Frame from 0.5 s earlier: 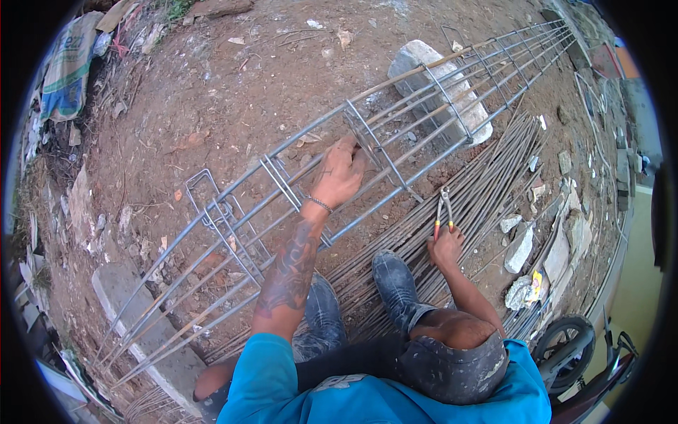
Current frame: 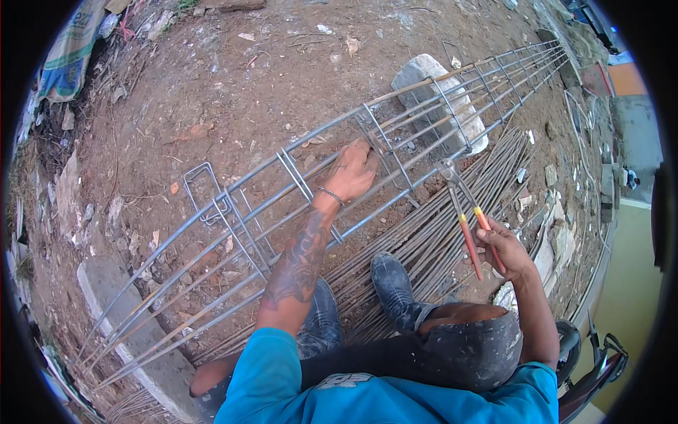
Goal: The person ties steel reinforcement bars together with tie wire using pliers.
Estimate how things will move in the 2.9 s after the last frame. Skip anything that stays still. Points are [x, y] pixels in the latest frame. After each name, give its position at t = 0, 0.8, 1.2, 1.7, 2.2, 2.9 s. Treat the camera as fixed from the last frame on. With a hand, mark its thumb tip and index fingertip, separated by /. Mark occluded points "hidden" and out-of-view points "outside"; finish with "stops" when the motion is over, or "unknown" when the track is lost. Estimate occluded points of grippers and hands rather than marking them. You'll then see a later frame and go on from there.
pliers with red and yellow handles: [469, 214] [429, 194] [429, 188] [430, 197] [433, 184] [436, 182]
thin tie wire bundle: [376, 152] [389, 152] stops
left hand: [373, 155]/[371, 153] [381, 158]/[386, 152] [385, 160]/[383, 156] [383, 158]/[381, 156] [383, 160]/[387, 155] [386, 164]/[385, 161]
right hand: [479, 232]/[471, 222] [439, 194]/[435, 196] [441, 184]/[431, 197] [445, 202]/[438, 217] [443, 177]/[442, 202] [447, 185]/[444, 202]

